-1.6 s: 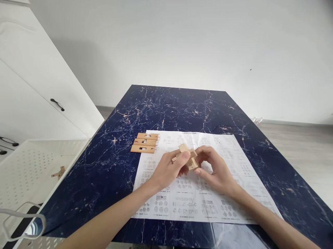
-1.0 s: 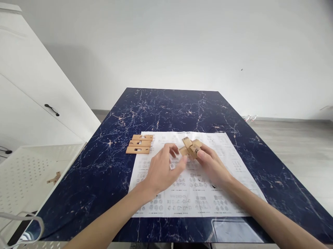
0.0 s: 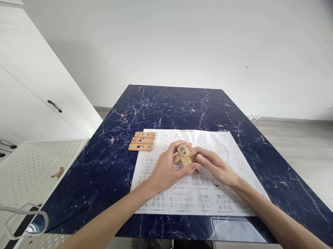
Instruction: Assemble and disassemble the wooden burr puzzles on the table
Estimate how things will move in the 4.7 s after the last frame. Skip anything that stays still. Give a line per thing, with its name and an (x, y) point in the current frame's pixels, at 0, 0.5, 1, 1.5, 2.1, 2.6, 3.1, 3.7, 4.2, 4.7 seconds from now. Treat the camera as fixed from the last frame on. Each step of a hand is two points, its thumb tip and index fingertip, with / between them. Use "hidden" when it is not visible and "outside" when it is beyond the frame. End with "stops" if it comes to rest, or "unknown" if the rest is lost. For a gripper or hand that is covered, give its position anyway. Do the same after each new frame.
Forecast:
pale notched wooden block with round mark: (184, 156) (183, 156) (184, 156) (182, 154) (183, 159) (183, 156) (184, 156) (165, 141) (158, 152) (143, 156)
pale notched wooden block: (187, 153) (186, 153) (185, 152) (185, 152) (184, 153) (185, 152) (185, 153) (187, 139) (189, 139) (190, 141)
pale notched wooden block: (190, 152) (190, 153) (190, 153) (189, 152) (189, 153) (189, 153) (190, 153) (189, 146) stops
left hand: (199, 165)/(190, 145) (199, 165)/(189, 149) (199, 165)/(188, 149) (193, 157)/(187, 149) (183, 150)/(186, 151) (198, 165)/(188, 148) (198, 166)/(189, 149) (178, 142)/(166, 132) (170, 154)/(155, 138) (150, 155)/(135, 145)
right hand: (195, 157)/(184, 161) (189, 160)/(183, 160) (188, 160)/(182, 157) (187, 160)/(182, 159) (188, 162)/(184, 161) (189, 161)/(183, 159) (189, 161)/(185, 160) (192, 149)/(189, 156) stops

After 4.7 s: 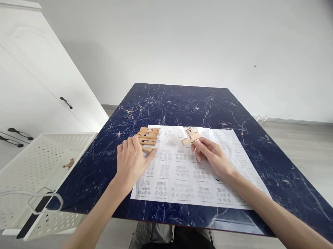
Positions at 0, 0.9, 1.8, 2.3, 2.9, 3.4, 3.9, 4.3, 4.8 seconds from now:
pale notched wooden block: (191, 133) (185, 149) (191, 149) (151, 159) (146, 158) (149, 156) (149, 156) (149, 156) (147, 153)
pale notched wooden block: (191, 139) (190, 149) (183, 147) (184, 149) (183, 151) (184, 164) (153, 172) (150, 165) (148, 159)
left hand: (154, 148)/(140, 138) (187, 157)/(176, 169) (190, 155)/(180, 171) (149, 158)/(132, 175) (147, 151)/(134, 163) (181, 170)/(179, 160) (149, 174)/(151, 169) (146, 165)/(146, 162) (146, 161)/(145, 158)
right hand: (196, 142)/(192, 149) (189, 154)/(186, 156) (189, 152)/(188, 151) (187, 154)/(186, 152) (187, 158)/(185, 154) (186, 168)/(181, 161) (186, 164)/(181, 164) stops

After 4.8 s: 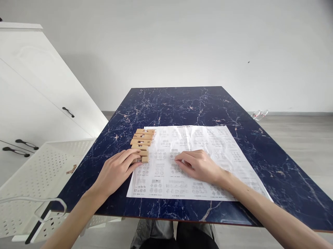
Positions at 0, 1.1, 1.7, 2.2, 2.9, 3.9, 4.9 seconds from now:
pale notched wooden block: (142, 154) (134, 159) (131, 154) stops
pale notched wooden block: (143, 159) hidden hidden hidden hidden (131, 147) (131, 147)
left hand: (140, 161)/(140, 159) (163, 162)/(161, 163) (145, 165)/(138, 173) (168, 165)/(161, 171) (180, 161)/(175, 168) (181, 163)/(175, 163) (172, 146)/(175, 144)
right hand: (179, 161)/(176, 164) (178, 161)/(176, 163) (178, 161)/(176, 163) (179, 161)/(176, 163) (182, 157)/(179, 161) (179, 154)/(179, 160) (178, 154)/(179, 160)

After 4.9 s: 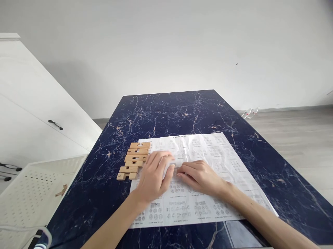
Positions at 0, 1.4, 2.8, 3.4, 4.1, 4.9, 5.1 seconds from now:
flat slotted wooden plank marked 2: (135, 158) (135, 158) (167, 166) (165, 163) (169, 158) (177, 166) (181, 171)
flat slotted wooden plank marked 3: (138, 151) (138, 151) (185, 164) (187, 167) (186, 152) (187, 167) (189, 171)
flat slotted wooden plank marked 1: (140, 145) (143, 145) (176, 164) (178, 166) (185, 158) stops
left hand: (171, 165)/(174, 163) (169, 161)/(160, 146) (182, 180)/(170, 148) (175, 179)/(164, 149) (177, 168)/(164, 146) (186, 187)/(177, 151) (190, 194)/(184, 153)
right hand: (178, 173)/(180, 178) (178, 172)/(179, 177) (178, 171)/(174, 156) (176, 178)/(174, 154) (189, 152)/(181, 144) (185, 164)/(185, 176) (185, 166)/(183, 178)

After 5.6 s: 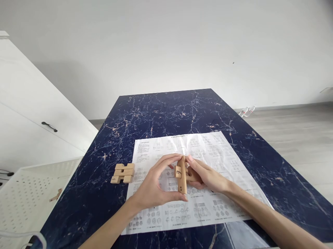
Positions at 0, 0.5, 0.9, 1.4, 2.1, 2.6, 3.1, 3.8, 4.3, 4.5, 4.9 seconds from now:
flat slotted wooden plank marked 2: (182, 176) (185, 175) (188, 178) (188, 176) (188, 176) (185, 174) (181, 173) (182, 172) (181, 172) (181, 168) (173, 160)
flat slotted wooden plank marked 3: (187, 173) (184, 167) (184, 171) (184, 173) (183, 173) (181, 168) (178, 167) (178, 168) (178, 167) (177, 166) (170, 159)
left hand: (192, 206)/(185, 156) (192, 197)/(184, 158) (194, 204)/(189, 165) (195, 207)/(190, 168) (192, 191)/(189, 169) (179, 164)/(178, 172) (177, 161)/(176, 170) (176, 161)/(176, 170) (176, 162)/(176, 170) (173, 159)/(173, 169) (166, 154)/(166, 164)
right hand: (185, 155)/(185, 176) (188, 152)/(183, 174) (184, 156)/(178, 171) (187, 154)/(173, 164) (185, 155)/(178, 167) (186, 154)/(181, 162) (184, 157)/(180, 161) (184, 157)/(180, 161) (184, 157)/(180, 162) (189, 152)/(181, 156) (186, 153)/(189, 158)

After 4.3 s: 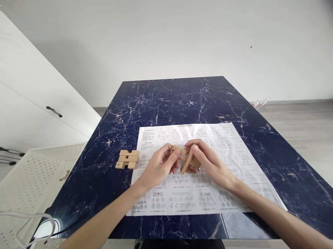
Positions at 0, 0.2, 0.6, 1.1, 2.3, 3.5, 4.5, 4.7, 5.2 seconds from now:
flat slotted wooden plank marked 2: (187, 160) (186, 157) (179, 148) (178, 148) (181, 139) (184, 140) (188, 140) (188, 141) (186, 145)
flat slotted wooden plank marked 3: (184, 155) (183, 154) (176, 147) (176, 147) (174, 142) (176, 145) (177, 148) (177, 149) (181, 148)
flat slotted wooden plank marked 1: (191, 169) (191, 169) (191, 169) (194, 160) (202, 131) (193, 135) (183, 142) (183, 144) (184, 146)
left hand: (182, 150)/(181, 158) (180, 147)/(178, 157) (172, 141)/(171, 152) (171, 140)/(172, 151) (175, 146)/(171, 152) (175, 153)/(174, 152) (176, 154)/(175, 154) (175, 154)/(173, 154) (177, 154)/(174, 157)
right hand: (192, 145)/(186, 150) (197, 141)/(187, 144) (193, 141)/(195, 147) (188, 159)/(186, 148) (204, 132)/(201, 133) (200, 142)/(195, 157) (191, 148)/(188, 168) (188, 151)/(187, 171) (186, 158)/(190, 177)

